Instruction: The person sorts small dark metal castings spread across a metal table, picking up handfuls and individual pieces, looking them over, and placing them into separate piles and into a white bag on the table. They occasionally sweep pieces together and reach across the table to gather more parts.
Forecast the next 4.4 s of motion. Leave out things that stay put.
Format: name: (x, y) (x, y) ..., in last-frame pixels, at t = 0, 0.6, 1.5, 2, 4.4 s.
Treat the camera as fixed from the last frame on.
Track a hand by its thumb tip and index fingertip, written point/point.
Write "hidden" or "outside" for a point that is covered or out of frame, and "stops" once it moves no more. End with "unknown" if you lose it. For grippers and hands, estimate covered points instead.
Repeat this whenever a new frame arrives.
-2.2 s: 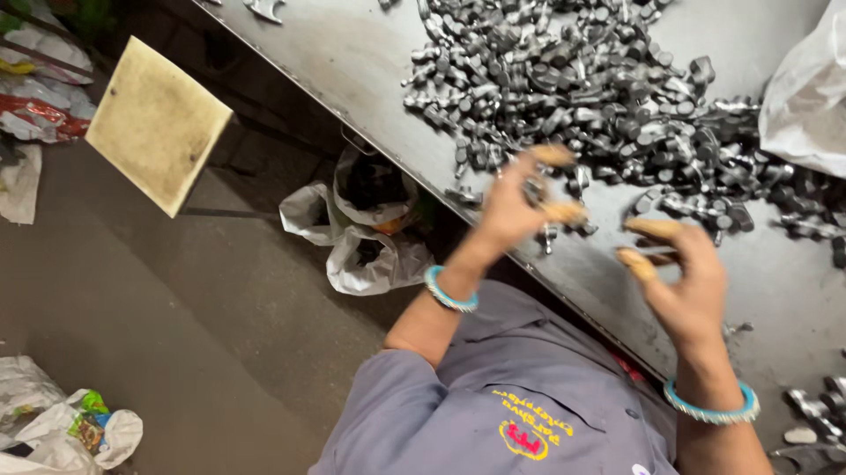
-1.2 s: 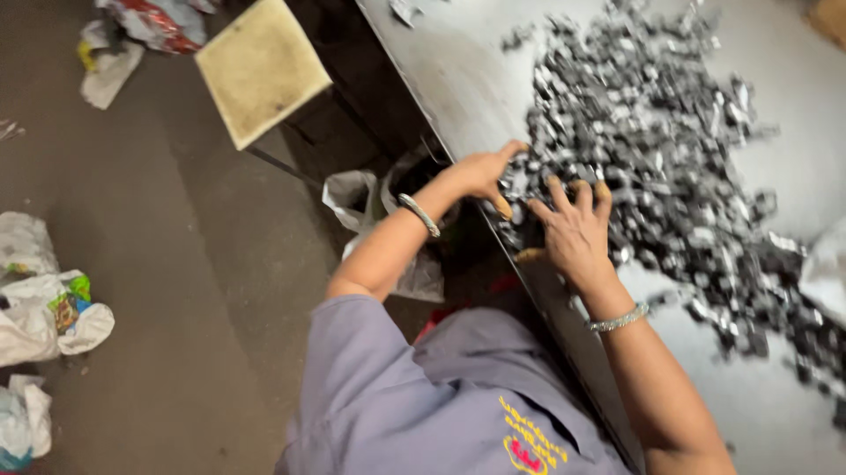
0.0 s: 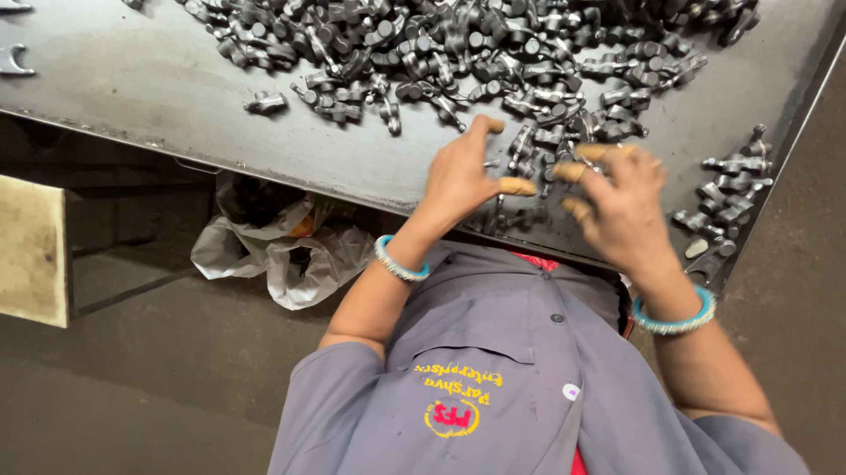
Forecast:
cluster of dark metal castings: (545, 153) (567, 91) stops
handful of dark metal castings: hidden hidden (552, 221) (524, 216) (515, 140)
left hand: (533, 191)/(496, 128) (533, 202)/(514, 170) (552, 178)/(567, 200) (539, 176)/(555, 203) (538, 93)/(569, 108)
right hand: (568, 206)/(563, 173) (572, 201)/(587, 188) (594, 220)/(593, 200) (613, 200)/(639, 181) (588, 103)/(618, 78)

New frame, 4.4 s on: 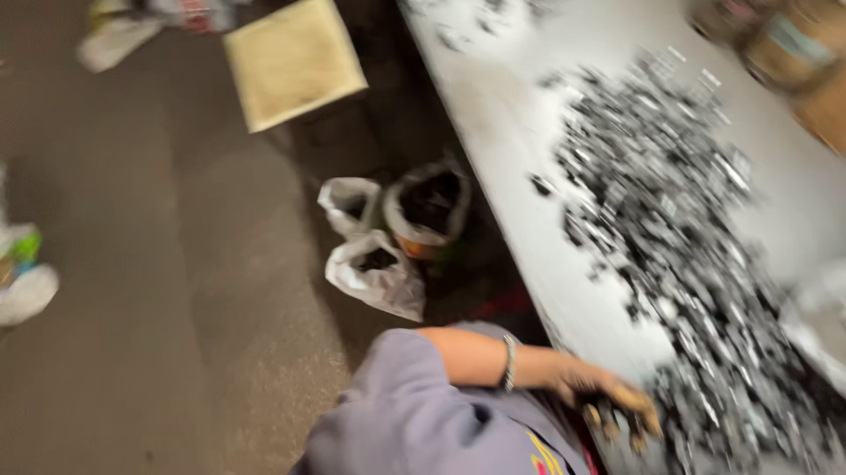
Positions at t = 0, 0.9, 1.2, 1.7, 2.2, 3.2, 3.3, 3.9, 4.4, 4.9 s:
handful of dark metal castings: (611, 414) (593, 467) outside outside outside outside (616, 472) (834, 370) hidden hidden
small dark metal casting: hidden hidden hidden hidden hidden hidden hidden (672, 468) outside (593, 474)
left hand: (660, 411)/(669, 444) (625, 445)/outside (629, 458)/outside (623, 465)/outside (625, 470)/outside (623, 451)/outside (641, 444)/outside (820, 387)/(837, 381) (610, 445)/(622, 440) (620, 455)/outside
right hand: (673, 452)/(710, 465) outside outside outside outside outside outside/(693, 472) outside/(684, 459) outside outside

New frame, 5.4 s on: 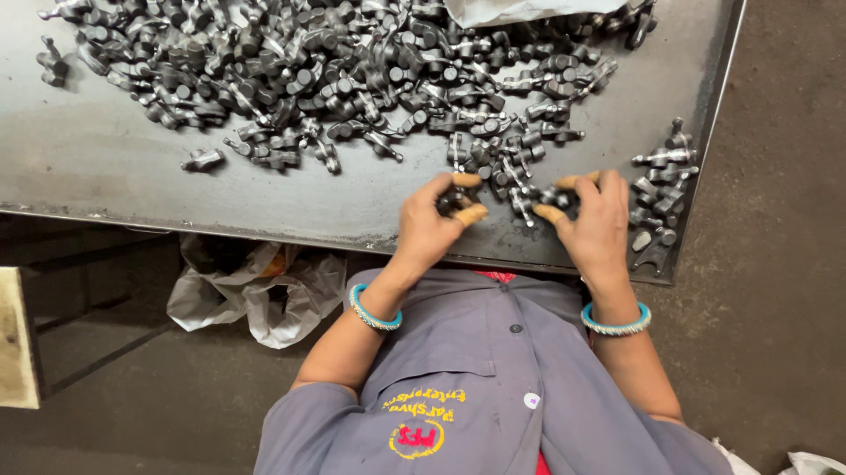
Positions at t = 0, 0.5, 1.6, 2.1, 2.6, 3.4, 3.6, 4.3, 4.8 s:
handful of dark metal castings: (456, 201) (451, 197) (481, 236) (486, 236) (501, 246) (502, 248) (501, 238) (491, 235) (499, 232)
small dark metal casting: hidden hidden hidden hidden (569, 207) (573, 222) (520, 235) hidden hidden
small dark metal casting: hidden hidden hidden hidden hidden hidden hidden (560, 202) (576, 211)
left hand: (484, 209)/(475, 181) (474, 198)/(466, 179) (480, 207)/(494, 212) (485, 209)/(503, 215) (495, 222)/(521, 228) (501, 229)/(527, 227) (489, 218)/(519, 219) (466, 211)/(510, 213) (479, 221)/(514, 203)
right hand: (539, 211)/(561, 183) (563, 217)/(576, 195) (560, 218)/(580, 189) (576, 207)/(572, 172) (557, 216)/(592, 192) (583, 219)/(578, 202) (537, 216)/(544, 201) (562, 209)/(581, 190) (595, 204)/(580, 190)

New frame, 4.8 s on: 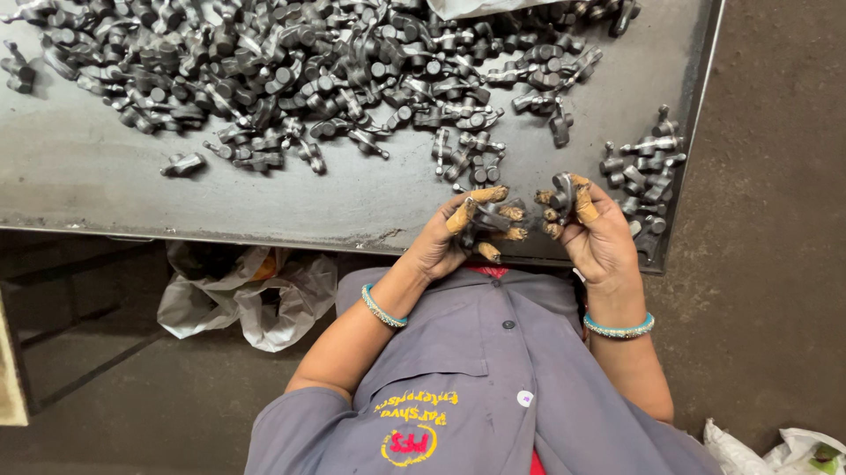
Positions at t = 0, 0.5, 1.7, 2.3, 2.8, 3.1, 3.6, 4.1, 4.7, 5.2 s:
handful of dark metal castings: (485, 222) (469, 222) (480, 229) (497, 177) hidden hidden hidden hidden hidden hidden
small dark metal casting: (563, 198) (495, 215) hidden hidden hidden hidden hidden hidden hidden hidden
small dark metal casting: hidden hidden hidden (533, 107) (537, 152) (541, 175) (527, 203) (492, 219) hidden hidden
small dark metal casting: hidden hidden hidden hidden hidden hidden (554, 165) (554, 165) (565, 181) (579, 197)
cluster of dark metal castings: hidden hidden (472, 156) (472, 156) (472, 156) (472, 156) (472, 156) (472, 156) (476, 164) (511, 175)
left hand: (464, 211)/(500, 192) (450, 208)/(492, 187) (474, 214)/(502, 199) (481, 137)/(511, 138) unknown
right hand: (582, 189)/(566, 176) (532, 212)/(528, 182) (512, 219)/(514, 202) (532, 126)/(533, 108) (540, 157)/(530, 135) (552, 183)/(557, 158) (546, 204)/(543, 179) (522, 222)/(542, 195) (568, 183)/(582, 163) (592, 190)/(581, 177)

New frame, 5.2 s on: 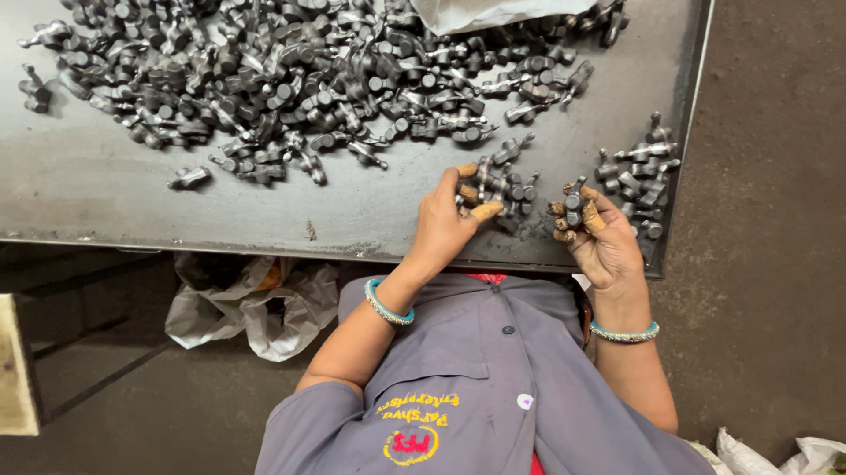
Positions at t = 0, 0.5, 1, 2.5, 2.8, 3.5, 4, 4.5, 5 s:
handful of dark metal castings: hidden (482, 227) (472, 239) (481, 248) (483, 247) (486, 246) (484, 237) stops
small dark metal casting: hidden hidden hidden (530, 173) (545, 172) (579, 185) (519, 217) hidden hidden
small dark metal casting: hidden hidden hidden hidden hidden hidden hidden (529, 212) (563, 209)
left hand: (498, 205)/(471, 173) (487, 203)/(497, 206) (500, 251)/(491, 229) (476, 208)/(507, 234) (481, 209)/(509, 234) (482, 207)/(515, 232) (474, 199)/(514, 204) (466, 199)/(510, 205) (462, 199)/(516, 207)
right hand: (587, 199)/(576, 185) (527, 211)/(533, 190) (538, 208)/(567, 180) (534, 179)/(543, 157) (535, 187)/(558, 157) (597, 177)/(579, 161) (535, 222)/(538, 201) (526, 220)/(541, 197) (573, 200)/(554, 191)

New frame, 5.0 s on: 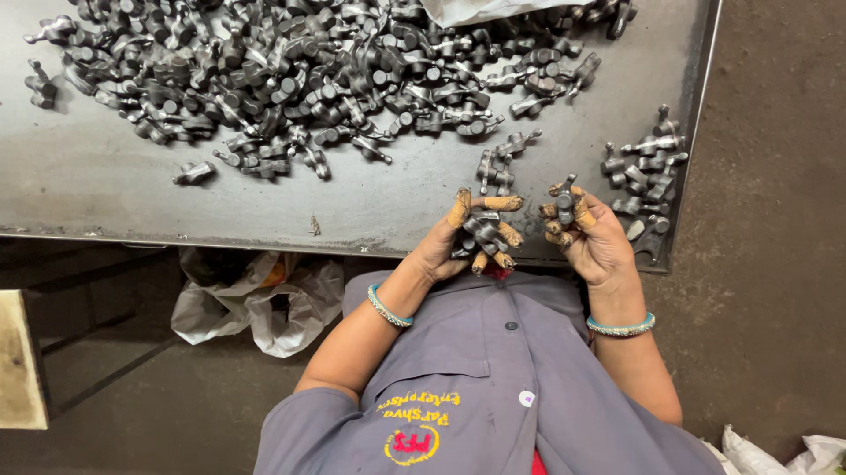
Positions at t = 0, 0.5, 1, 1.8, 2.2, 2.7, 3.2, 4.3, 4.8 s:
handful of dark metal castings: (481, 234) (480, 228) (476, 230) (482, 226) (488, 225) (483, 172) hidden hidden hidden
small dark metal casting: (564, 203) (496, 214) hidden hidden hidden hidden hidden hidden hidden
small dark metal casting: hidden hidden (517, 178) (549, 204) (516, 220) hidden hidden hidden hidden
small dark metal casting: hidden hidden (517, 145) (517, 145) (517, 145) (517, 145) (517, 145) (537, 189) (566, 206)
cluster of dark metal castings: hidden hidden hidden hidden hidden hidden hidden (414, 164) (508, 170)
left hand: (461, 193)/(517, 201) (447, 194)/(505, 198) (446, 199)/(500, 200) (455, 199)/(504, 197) (461, 217)/(504, 196) (444, 135)/(497, 122) (520, 37)/outside (427, 189)/(383, 131) (512, 203)/(479, 152)
right hand: (574, 194)/(556, 184) (517, 192)/(527, 167) (517, 189)/(533, 163) (568, 202)/(551, 185) (537, 216)/(529, 199) (541, 202)/(547, 177) (542, 205)/(541, 187) (546, 195)/(555, 173) (583, 207)/(583, 187)

